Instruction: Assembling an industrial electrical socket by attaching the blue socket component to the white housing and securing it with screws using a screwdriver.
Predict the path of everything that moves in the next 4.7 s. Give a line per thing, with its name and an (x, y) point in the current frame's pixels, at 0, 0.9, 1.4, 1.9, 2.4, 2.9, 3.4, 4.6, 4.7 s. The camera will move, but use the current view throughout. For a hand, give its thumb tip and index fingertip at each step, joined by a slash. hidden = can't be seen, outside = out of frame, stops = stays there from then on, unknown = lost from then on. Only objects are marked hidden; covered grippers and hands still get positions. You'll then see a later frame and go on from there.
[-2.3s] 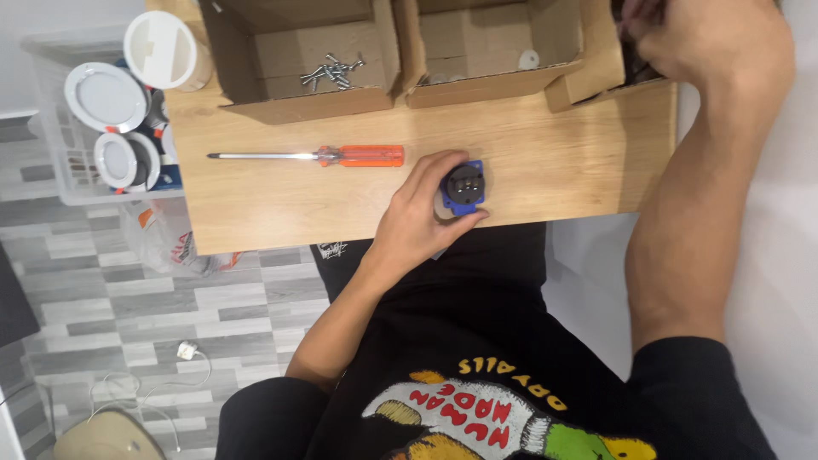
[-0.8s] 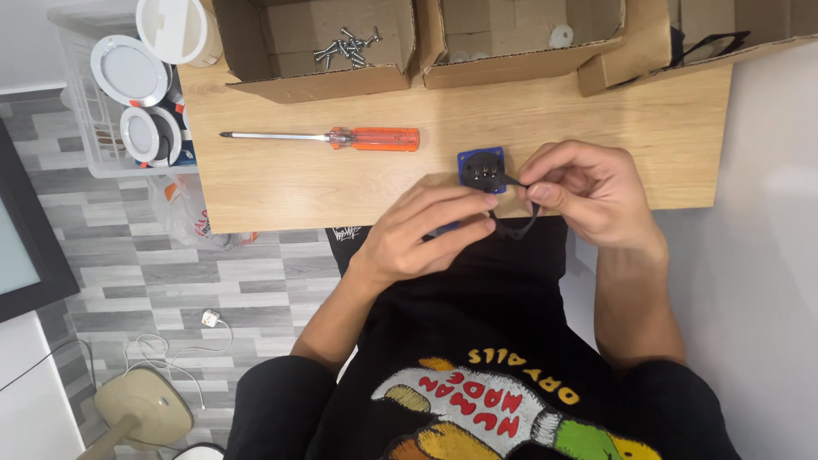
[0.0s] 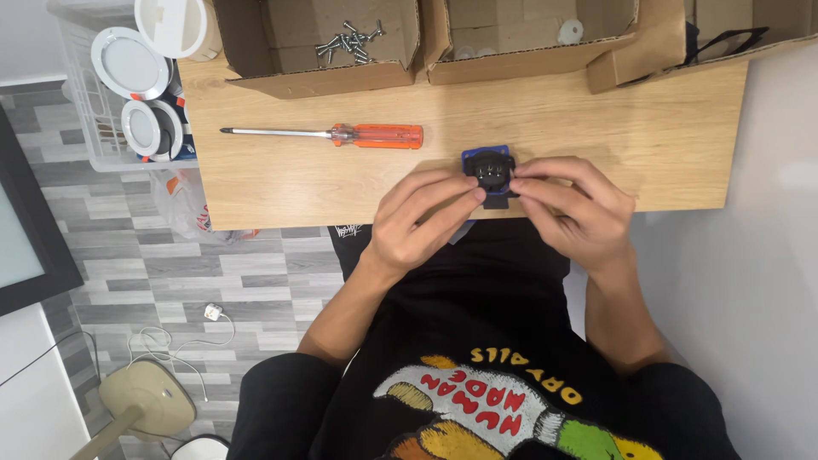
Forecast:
black rubber gasket: (495, 183) (489, 171) (489, 171) (487, 173) (483, 176) (480, 181) stops
left hand: (482, 197)/(489, 197) (474, 186)/(482, 183) (472, 190)/(480, 184) (468, 195)/(475, 191) (470, 205)/(470, 202) (481, 229)/(470, 211) (484, 222)/(460, 206) (480, 218)/(456, 180) (480, 218)/(456, 180)
right hand: (521, 187)/(513, 185) (515, 175)/(509, 175) (515, 180)/(509, 178) (519, 185)/(508, 191) (518, 182)/(502, 188) (518, 188)/(498, 200) (515, 195)/(496, 200) (495, 202)/(488, 206) (495, 203)/(487, 207)

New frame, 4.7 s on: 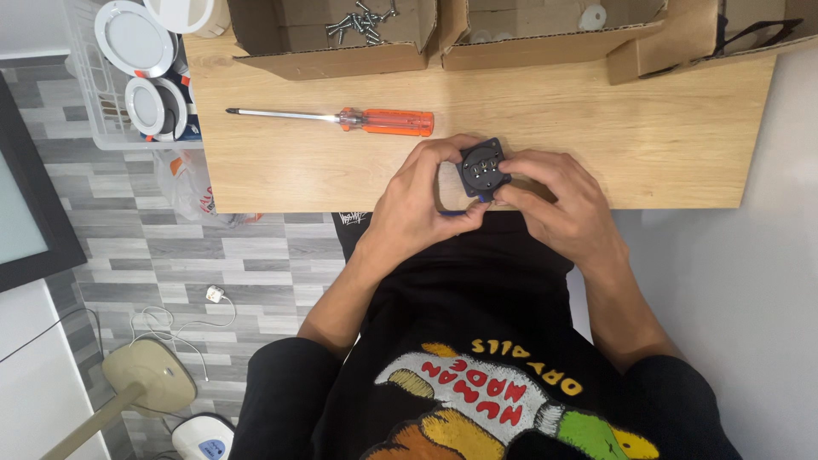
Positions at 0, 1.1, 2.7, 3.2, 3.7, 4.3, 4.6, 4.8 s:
blue socket with flip lid: (483, 170) (482, 188) (479, 163) (475, 156) (471, 156) (460, 169) (470, 170) (502, 167)
black rubber gasket: (483, 169) (482, 187) (480, 159) (478, 154) (474, 153) (460, 168) (484, 170) hidden
white socket housing: hidden hidden outside outside outside (543, 170) (514, 168) (530, 168)
left hand: (487, 208)/(465, 169) (484, 217)/(467, 186) (494, 213)/(482, 138) (482, 208)/(482, 132) (477, 201)/(474, 133) (466, 209)/(439, 132) (485, 219)/(451, 140) (521, 214)/(501, 137)
right hand: (504, 194)/(495, 197) (512, 181)/(488, 166) outside outside outside (531, 207)/(562, 144) (507, 205)/(524, 139) (510, 205)/(528, 139)

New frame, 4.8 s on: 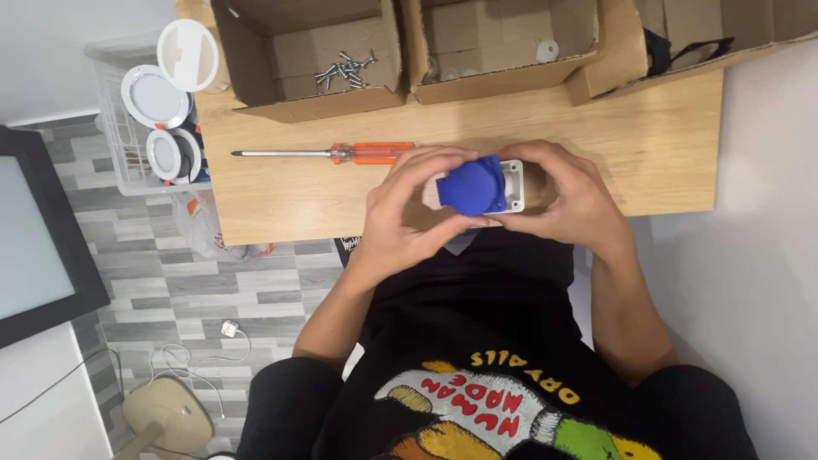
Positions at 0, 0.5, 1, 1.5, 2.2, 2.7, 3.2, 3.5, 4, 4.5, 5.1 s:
blue socket with flip lid: (472, 187) (495, 188) (497, 187) (495, 187) (492, 189) (495, 189) (497, 184) (498, 186) (494, 194) (476, 189) (476, 195)
white socket housing: (506, 187) (503, 192) (504, 192) (503, 191) (495, 190) (493, 194) (492, 192) (494, 195) (491, 205) (471, 204) (473, 209)
small white cable grommet: hidden hidden hidden hidden hidden hidden hidden hidden (491, 32) (550, 153) (528, 191)
left hand: (495, 229)/(466, 160) (512, 221)/(503, 161) (505, 223)/(505, 163) (509, 226)/(506, 177) (504, 222)/(506, 180) (487, 221)/(500, 182) (499, 223)/(492, 178) (503, 234)/(490, 177) (474, 237)/(501, 194) (497, 232)/(469, 188) (494, 232)/(466, 197)
right hand: (494, 222)/(502, 160) (494, 226)/(500, 161) (494, 227)/(500, 163) (492, 224)/(500, 163) (489, 222)/(496, 162) (492, 122)/(484, 84) (485, 54)/(457, 49) (462, 65)/(467, 58) (507, 65)/(523, 75) (548, 171)/(542, 154) (531, 211)/(529, 188)

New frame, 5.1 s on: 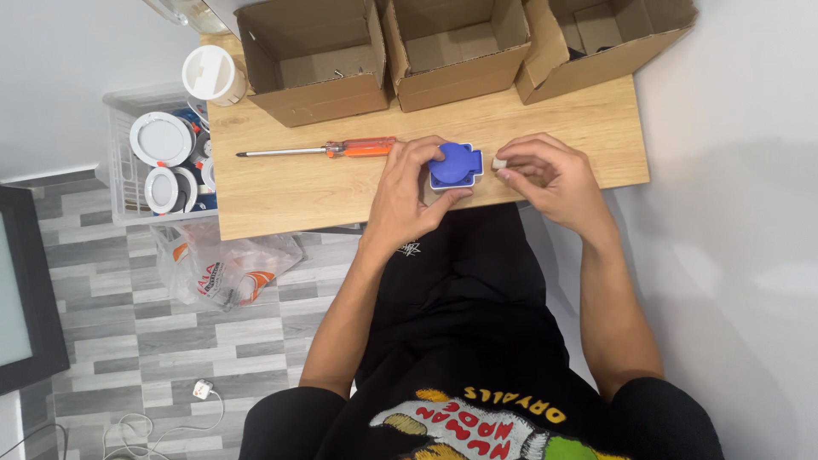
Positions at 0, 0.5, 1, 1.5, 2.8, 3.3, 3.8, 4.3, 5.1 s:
blue socket with flip lid: (455, 164) (450, 164) (446, 168) (449, 180) (385, 212) (401, 199) (437, 149) stops
white socket housing: (454, 174) (452, 173) (448, 173) (458, 167) (389, 197) (402, 201) (435, 153) stops
orange-handled screwdriver: (329, 149) (329, 149) (329, 149) (329, 149) (329, 149) (349, 135) outside outside outside
left hand: (473, 198)/(447, 164) (473, 197)/(441, 165) (469, 199)/(437, 170) (468, 200)/(439, 184) (409, 233)/(383, 218) (428, 227)/(397, 197) (460, 190)/(434, 147) (456, 175)/(436, 140) (457, 176)/(438, 144)
right hand: (504, 181)/(499, 161) (494, 182)/(487, 167) (487, 176)/(487, 166) (495, 157)/(496, 172) (391, 164)/(383, 130) (398, 137)/(387, 114) outside outside outside

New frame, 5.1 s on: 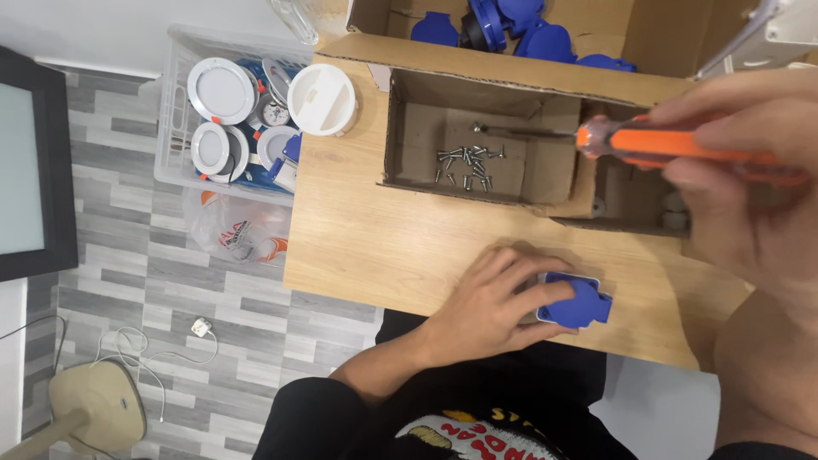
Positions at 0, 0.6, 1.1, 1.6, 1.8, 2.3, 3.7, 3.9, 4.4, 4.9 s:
blue socket with flip lid: (573, 302) (579, 321) (579, 321) (579, 321) (579, 321) (584, 314) (564, 278) stops
white socket housing: (567, 298) (567, 315) (567, 315) (567, 315) (567, 315) (577, 317) (560, 282) stops
orange-handled screwdriver: (591, 137) (694, 135) (771, 133) (772, 150) (767, 138) (727, 292) hidden hidden (710, 307) (781, 352)
small silver screw: (477, 126) (507, 128) (534, 129) (537, 134) (537, 139) (579, 270) hidden hidden hidden hidden
left hand: (581, 339)/(573, 295) (547, 188)/(518, 148) (554, 159)/(556, 148) (551, 154)/(552, 140) (566, 173)/(564, 163) (627, 346)/(635, 293) (574, 324)/(600, 267) stops

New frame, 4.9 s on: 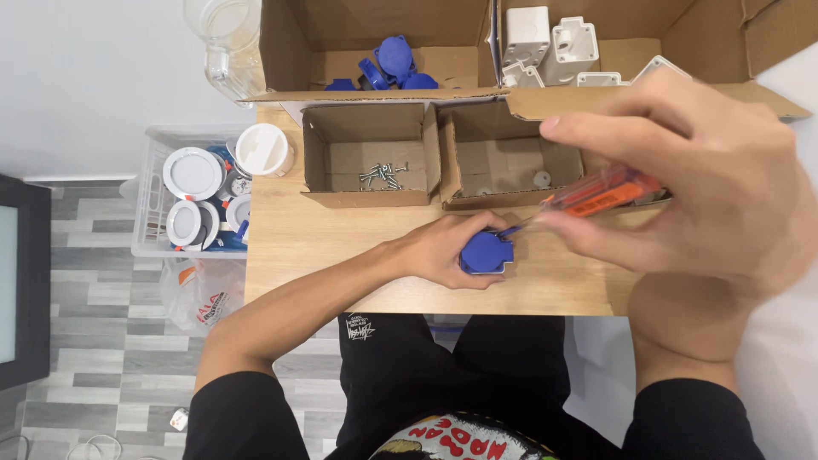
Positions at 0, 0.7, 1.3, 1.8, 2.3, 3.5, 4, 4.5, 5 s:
orange-handled screwdriver: (552, 208) (539, 219) (545, 221) (549, 204) (542, 226) (548, 213) (549, 213) (544, 217) (565, 228)
right hand: (544, 226)/(560, 142) (545, 222)/(575, 191) (604, 227)/(562, 189) (495, 204)/(568, 175) (616, 223)/(559, 212) (551, 255)/(568, 180) (518, 268)/(559, 184) (573, 249)/(566, 199) (574, 247)/(580, 219)

